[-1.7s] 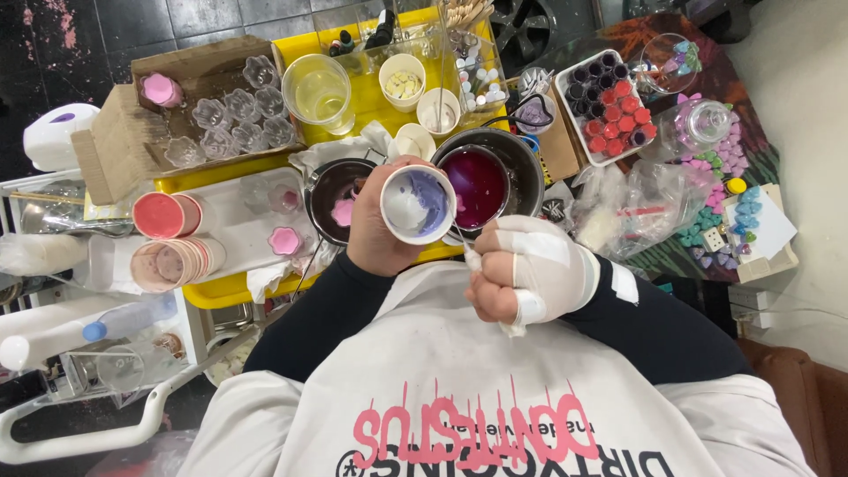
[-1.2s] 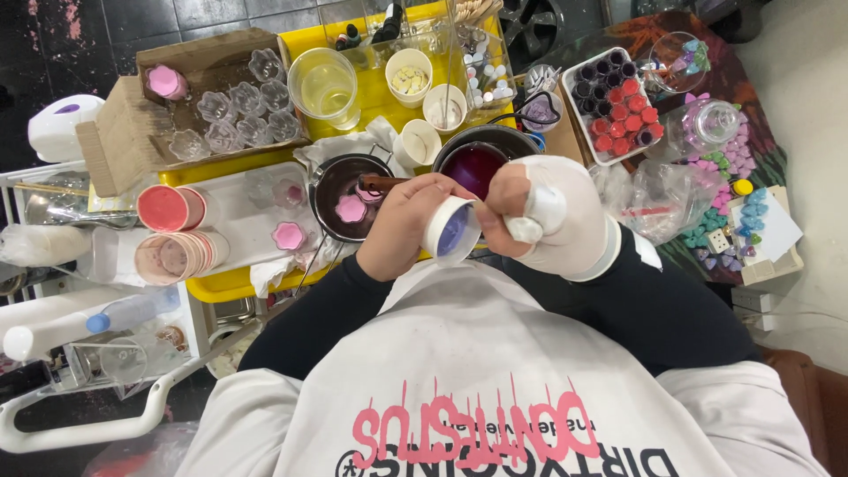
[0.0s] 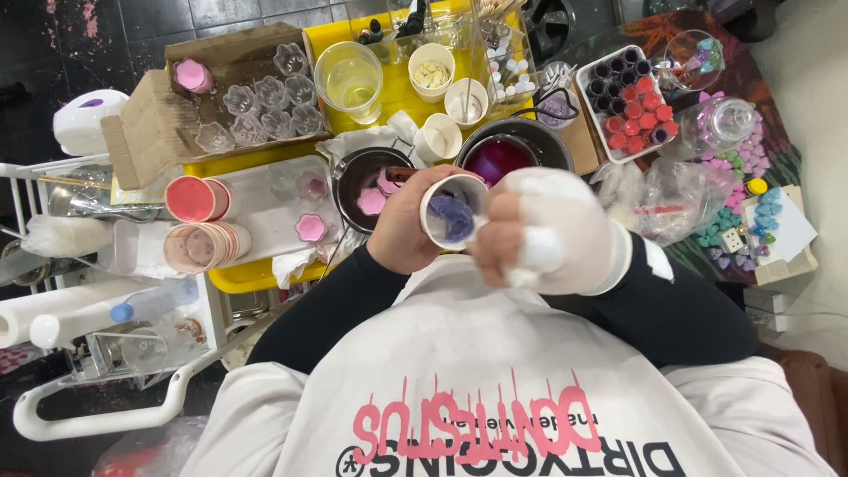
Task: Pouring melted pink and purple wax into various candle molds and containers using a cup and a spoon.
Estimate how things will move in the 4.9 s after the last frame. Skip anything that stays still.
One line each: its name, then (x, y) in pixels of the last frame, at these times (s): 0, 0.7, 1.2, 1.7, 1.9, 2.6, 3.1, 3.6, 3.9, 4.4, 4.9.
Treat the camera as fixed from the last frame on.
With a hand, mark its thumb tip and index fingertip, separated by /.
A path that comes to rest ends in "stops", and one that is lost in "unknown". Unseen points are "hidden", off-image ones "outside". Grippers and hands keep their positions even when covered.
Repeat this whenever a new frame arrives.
white paper cup with purple wax: (454, 211) (429, 202) (443, 194) (483, 187) (494, 176) (482, 151) (422, 186) (400, 200) (405, 202) stops
metal spoon with white wrapped handle: (496, 238) (504, 252) (523, 196) (544, 189) (549, 185) (547, 191) (535, 196) (548, 183) (533, 190) (549, 193) (553, 190)
left hand: (443, 169)/(473, 180) (398, 177)/(434, 163) (428, 178)/(442, 161) (488, 180)/(484, 152) (500, 173)/(499, 143) (486, 142)/(488, 112) (399, 165)/(419, 148) (360, 175)/(390, 161) (365, 177)/(393, 165) (361, 174)/(392, 165) (367, 172)/(397, 163)
right hand: (473, 258)/(491, 254) (504, 267)/(520, 268) (557, 178)/(554, 178) (575, 172)/(571, 173) (578, 169)/(578, 170) (568, 178)/(566, 184) (533, 210)/(546, 198) (561, 180)/(568, 178) (538, 204)/(544, 191) (560, 211)/(567, 199) (571, 206)/(576, 197)

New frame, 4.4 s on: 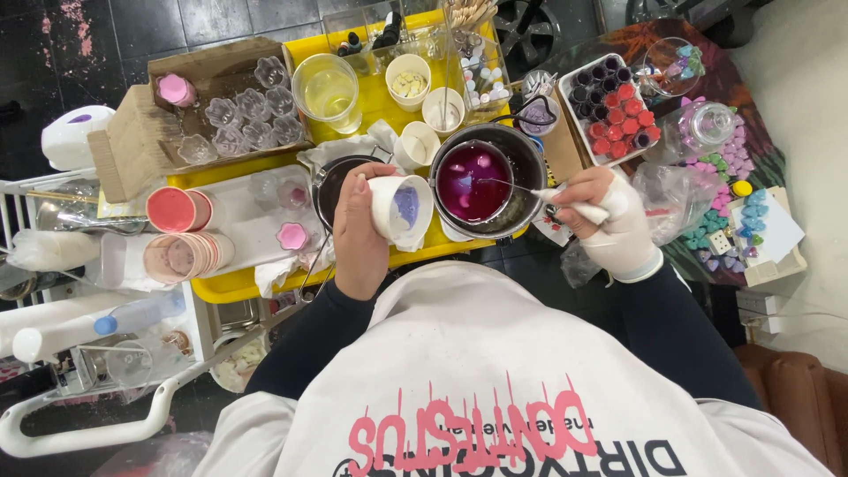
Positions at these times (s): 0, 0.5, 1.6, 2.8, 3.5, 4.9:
white paper cup with purple wax: (400, 207) (405, 205) (401, 203) (447, 175) (433, 191) (443, 219)
metal spoon with white wrapped handle: (545, 195) (548, 192) (537, 187) (502, 223) (470, 228) (498, 214)
left hand: (357, 181)/(388, 171) (363, 178)/(393, 169) (359, 175)/(388, 167) (404, 162)/(420, 139) (390, 180)/(410, 166) (416, 193)/(439, 186)
right hand: (556, 213)/(562, 201) (567, 208)/(572, 199) (561, 185)/(564, 179) (499, 250)/(511, 254) (455, 252)/(469, 253) (488, 214)/(501, 217)

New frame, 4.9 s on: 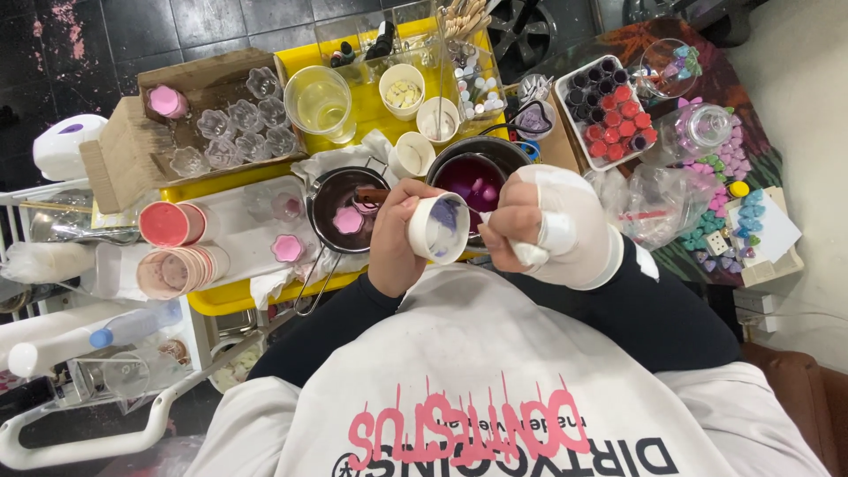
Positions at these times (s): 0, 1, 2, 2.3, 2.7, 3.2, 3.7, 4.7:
white paper cup with purple wax: (439, 227) (434, 224) (432, 219) (434, 223) (435, 222) (436, 216) (437, 219) (435, 203)
metal spoon with white wrapped handle: (492, 224) (493, 239) (490, 239) (494, 247) (496, 243) (491, 251) (498, 251) (496, 236)
left hand: (411, 201)/(434, 194) (399, 199)/(430, 188) (394, 191)/(427, 184) (396, 200)/(426, 187) (394, 198)/(425, 188) (396, 193)/(426, 181) (397, 198)/(427, 186) (397, 186)/(419, 170)
right hand: (482, 224)/(495, 228) (498, 260)/(514, 263) (499, 273)/(517, 272) (500, 274)/(515, 274) (510, 257)/(525, 257) (497, 282)/(518, 286) (502, 282)/(525, 278) (508, 278)/(518, 266)

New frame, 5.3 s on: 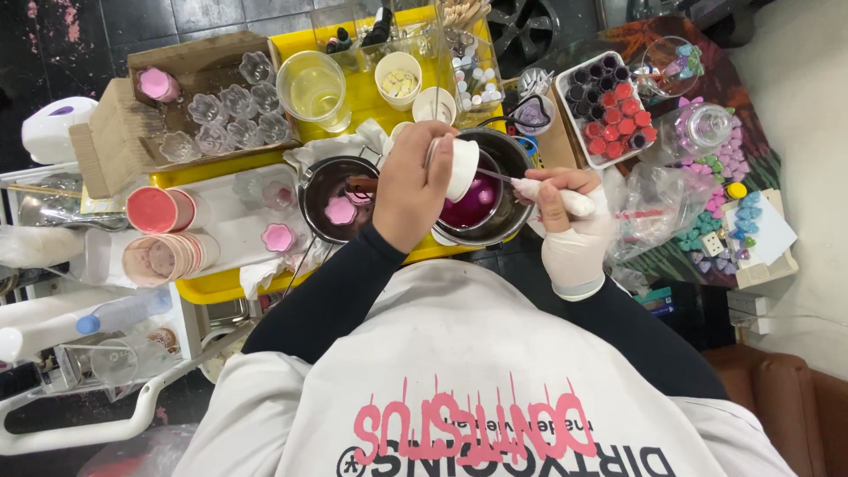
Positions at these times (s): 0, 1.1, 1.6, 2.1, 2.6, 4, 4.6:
white paper cup with purple wax: (454, 168) (446, 173) (439, 188) (440, 192) (448, 204) stops
metal spoon with white wrapped handle: (523, 187) (534, 211) (483, 229) (490, 237) (489, 243) (503, 234) (502, 237)
left hand: (447, 143)/(449, 135) (418, 134)/(450, 135) (412, 147)/(437, 154) (406, 153)/(437, 159) (415, 165)/(444, 172) (409, 172)/(437, 175) (408, 175)/(438, 175)
right hand: (547, 189)/(547, 184) (563, 233)/(567, 224) (486, 261)/(499, 257) (502, 259)/(518, 257) (499, 269)/(514, 271) (505, 262)/(519, 265) (508, 258)/(519, 260)

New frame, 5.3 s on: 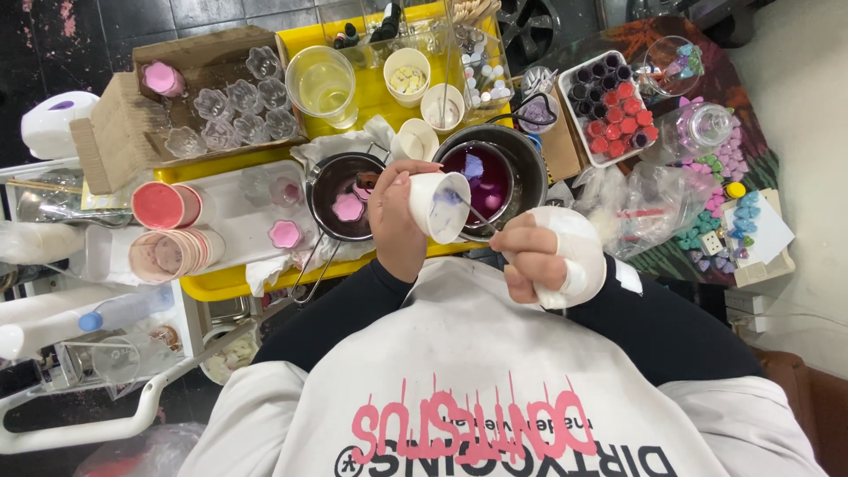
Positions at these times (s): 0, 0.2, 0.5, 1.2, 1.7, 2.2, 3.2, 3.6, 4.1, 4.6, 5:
metal spoon with white wrapped handle: (497, 235) (494, 248) (505, 233) (500, 223) (496, 244) (510, 239) (512, 236) (505, 237) (490, 235) (527, 213) (495, 238)
left hand: (401, 178)/(430, 171) (395, 182)/(425, 171) (401, 172)/(434, 166) (413, 160)/(444, 158) (423, 171)/(449, 183) (429, 179)/(456, 183) (416, 163)/(441, 177) (418, 168)/(447, 177) (428, 172)/(446, 174) (408, 178)/(437, 173) (412, 160)/(453, 179)
right hand: (503, 262)/(517, 262) (507, 266)/(522, 268) (530, 253)/(537, 250) (507, 257)/(521, 257) (511, 252)/(523, 254) (519, 259)/(538, 256) (526, 260)/(543, 258) (518, 262)/(534, 260) (481, 266)/(502, 264) (562, 198)/(562, 199) (493, 281)/(516, 276)

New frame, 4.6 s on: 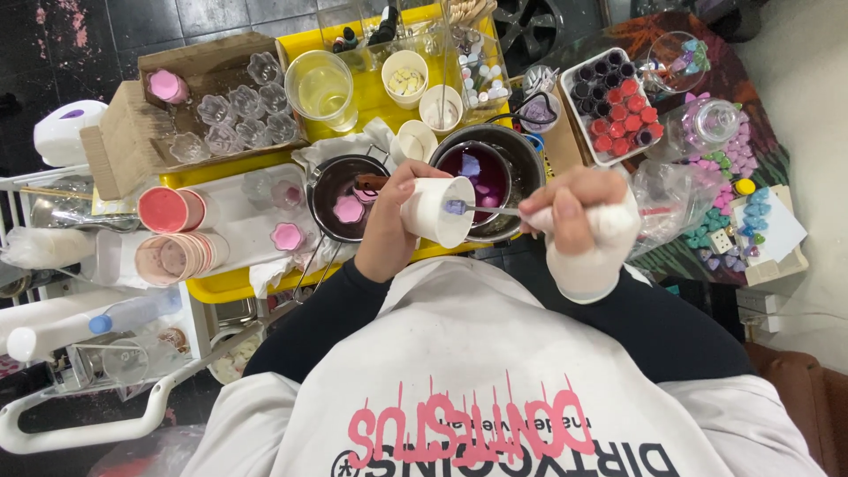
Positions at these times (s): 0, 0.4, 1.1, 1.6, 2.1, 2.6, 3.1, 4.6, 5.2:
white paper cup with purple wax: (440, 211) (449, 217) (449, 218) (451, 216) (441, 218) (452, 224) (448, 221) (447, 220) (438, 223)
metal spoon with white wrapped handle: (529, 215) (496, 240) (505, 237) (498, 241) (500, 240) (506, 241) (502, 245) (495, 249) (497, 235)
left hand: (410, 182)/(438, 177) (413, 165)/(454, 182) (413, 173)/(448, 187) (415, 176)/(449, 191) (422, 167)/(451, 198) (436, 172)/(461, 205) (425, 169)/(455, 198) (431, 179)/(448, 200) (429, 186)/(449, 205)
right hand: (563, 199)/(564, 201) (495, 284)/(518, 278) (520, 253)/(533, 252) (505, 247)/(520, 244) (497, 287)/(518, 281) (512, 275)/(534, 273) (518, 269)/(533, 267) (496, 267)/(515, 269) (501, 272)/(526, 268)

